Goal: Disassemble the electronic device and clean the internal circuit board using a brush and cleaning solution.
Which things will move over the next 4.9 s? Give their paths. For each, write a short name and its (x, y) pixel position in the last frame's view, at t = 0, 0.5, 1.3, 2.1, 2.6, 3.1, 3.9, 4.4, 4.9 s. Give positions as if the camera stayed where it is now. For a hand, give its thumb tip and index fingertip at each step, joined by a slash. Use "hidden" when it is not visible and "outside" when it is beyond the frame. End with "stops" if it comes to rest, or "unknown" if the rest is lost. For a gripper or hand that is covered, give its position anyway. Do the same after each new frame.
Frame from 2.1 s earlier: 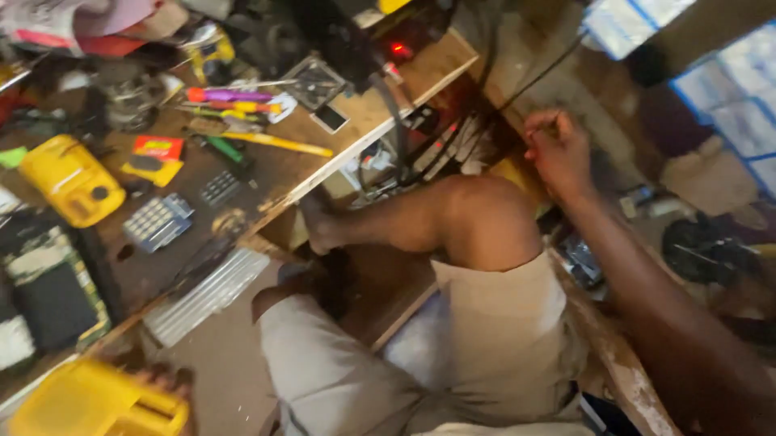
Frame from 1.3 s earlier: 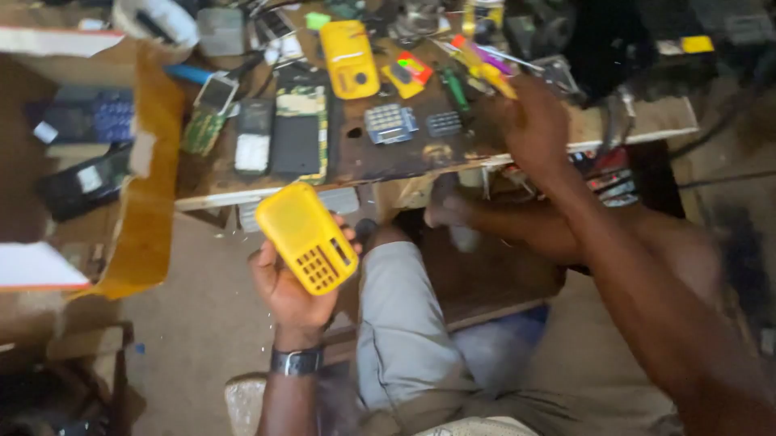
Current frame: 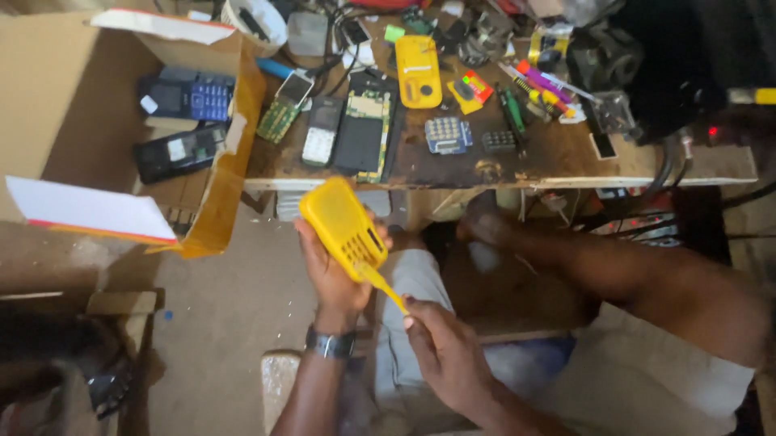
yellow radio front casing with speaker: (343, 226) (349, 234) (330, 231) (375, 249) (393, 249) (369, 242) (298, 237) (312, 239) (335, 239)
yellow toothbrush: (386, 288) (376, 278) (392, 284) (403, 296) (490, 317) (413, 299) (369, 312) (377, 278) (393, 259)
left hand: (298, 228)/(349, 189) (309, 240)/(359, 212) (280, 234)/(339, 194) (328, 242)/(389, 210) (348, 238)/(416, 216) (322, 242)/(389, 221) (255, 240)/(316, 200) (305, 235)/(310, 220) (325, 224)/(330, 201)
right hand: (410, 326)/(404, 306) (393, 307)/(384, 284) (420, 320)/(414, 299) (421, 334)/(416, 309) (512, 358)/(499, 328) (430, 326)/(413, 287) (406, 338)/(392, 304) (399, 317)/(389, 284) (411, 295)/(403, 261)

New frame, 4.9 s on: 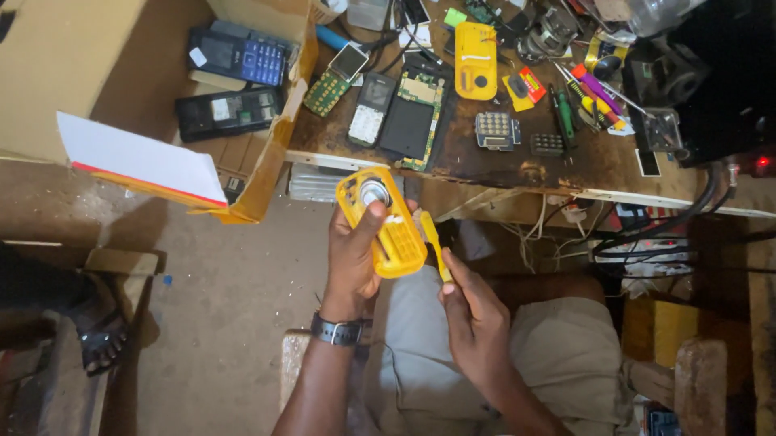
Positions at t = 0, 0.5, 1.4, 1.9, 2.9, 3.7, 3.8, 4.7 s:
yellow radio front casing with speaker: (382, 223) (378, 223) (370, 224) (374, 223) (367, 223) (378, 227) (380, 227) (398, 233)
yellow toothbrush: (436, 251) (413, 253) (401, 243) (401, 242) (412, 273) (419, 280) (421, 278) (416, 264)
left hand: (378, 206)/(378, 183) (346, 209)/(395, 205) (313, 215)/(390, 205) (310, 217)/(393, 205) (296, 214)/(383, 193) (311, 214)/(399, 204) (315, 214)/(403, 204) (345, 219)/(427, 223)
right hand: (451, 289)/(447, 254) (437, 302)/(422, 265) (433, 297)/(413, 261) (430, 297)/(413, 263) (440, 316)/(426, 280) (441, 317)/(433, 285) (443, 317)/(434, 284) (440, 293)/(425, 261)

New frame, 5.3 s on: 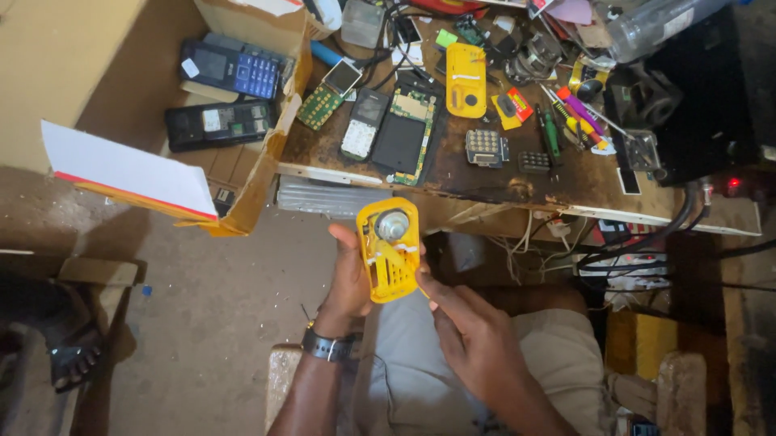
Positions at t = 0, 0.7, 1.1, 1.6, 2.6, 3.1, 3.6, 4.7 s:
yellow toothbrush: (410, 274) (422, 297) (423, 293) (429, 289) (425, 291) (430, 285) (423, 270) (430, 253)
left hand: (332, 232)/(419, 239) (314, 237)/(407, 231) (314, 224)/(412, 235) (310, 222)/(402, 222) (321, 222)/(401, 218) (324, 223)/(398, 207) (329, 226)/(395, 195) (326, 218)/(408, 194)
right hand: (438, 311)/(421, 276) (446, 336)/(434, 303) (440, 334)/(429, 298) (445, 328)/(436, 290) (442, 331)/(434, 293) (443, 326)/(437, 289) (434, 298)/(427, 261) (447, 297)/(439, 259)

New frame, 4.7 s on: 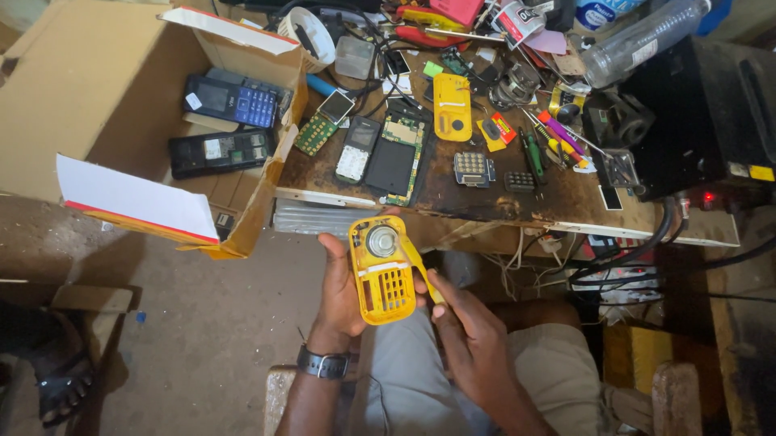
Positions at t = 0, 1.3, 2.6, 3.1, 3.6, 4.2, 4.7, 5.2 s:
yellow radio front casing with speaker: (382, 269) (371, 263) (363, 257) (371, 258) (370, 261) (358, 263) (356, 264) (364, 264)
yellow toothbrush: (422, 269) (417, 281) (418, 300) (410, 291) (403, 278) (384, 325) (401, 303) (399, 299)
left hand: (322, 238)/(400, 213) (313, 237)/(380, 206) (311, 241)/(363, 202) (324, 243)/(370, 208) (317, 242)/(367, 209) (309, 267)/(357, 207) (310, 274)/(358, 211) (328, 270)/(370, 214)
right hand: (439, 311)/(431, 275) (434, 318)/(426, 285) (432, 339)/(427, 305) (423, 326)/(415, 289) (425, 330)/(416, 291) (424, 367)/(408, 332) (438, 358)/(412, 320) (442, 358)/(415, 317)

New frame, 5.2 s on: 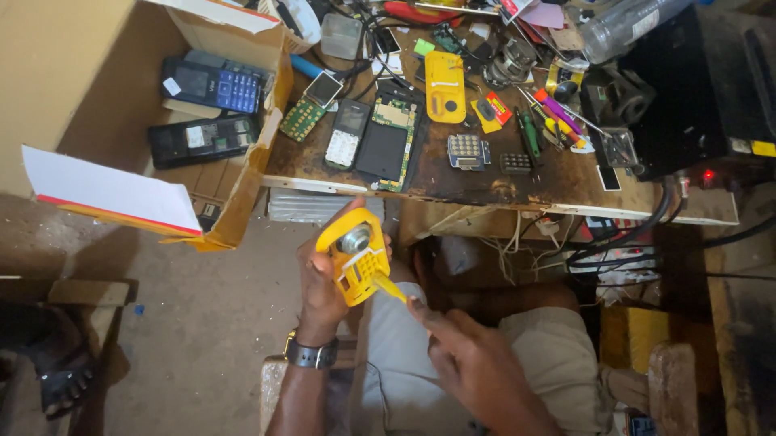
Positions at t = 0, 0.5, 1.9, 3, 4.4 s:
yellow toothbrush: (393, 289) (421, 333) (398, 306) (364, 321) (472, 257)
left hand: (316, 263)/(361, 204) (315, 227)/(366, 204) (324, 219)/(370, 230) (293, 230)/(344, 190) (313, 230)/(355, 197)
right hand: (437, 348)/(409, 308) (435, 349)/(432, 336) (423, 317)/(422, 311) (382, 344)/(383, 343) (481, 296)/(482, 266)

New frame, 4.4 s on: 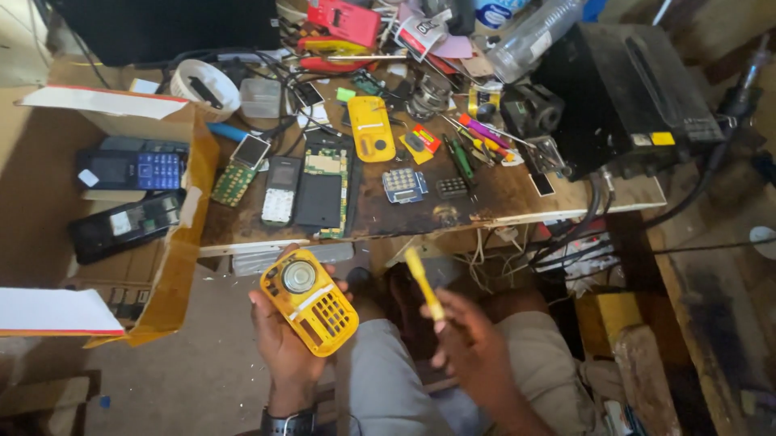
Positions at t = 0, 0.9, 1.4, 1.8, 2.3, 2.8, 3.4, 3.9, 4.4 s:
yellow radio front casing with speaker: (309, 302) (343, 302) (334, 301) (341, 304) (357, 309) (350, 308) stops
yellow toothbrush: (426, 287) (562, 261) (497, 101) (478, 110) (495, 136) stops
dark gray rubber keypad: (451, 187) (451, 187) (451, 187) (451, 187) (451, 187) (451, 187) (450, 183) (405, 321) (409, 328)
left hand: (253, 297)/(296, 252) (298, 284)/(343, 260) (284, 286)/(332, 256) (289, 287)/(338, 257) (296, 287)/(356, 258) (282, 288)/(353, 267) (287, 289)/(359, 266) (296, 290)/(354, 261) (290, 290)/(347, 261)
right hand: (439, 324)/(438, 293) (571, 287)/(571, 260) (502, 136)/(488, 117) (492, 137)/(484, 119) (471, 239)/(459, 220) (451, 192)/(446, 175) (453, 189)/(449, 173) (415, 319)/(405, 305) (415, 331)/(404, 308)

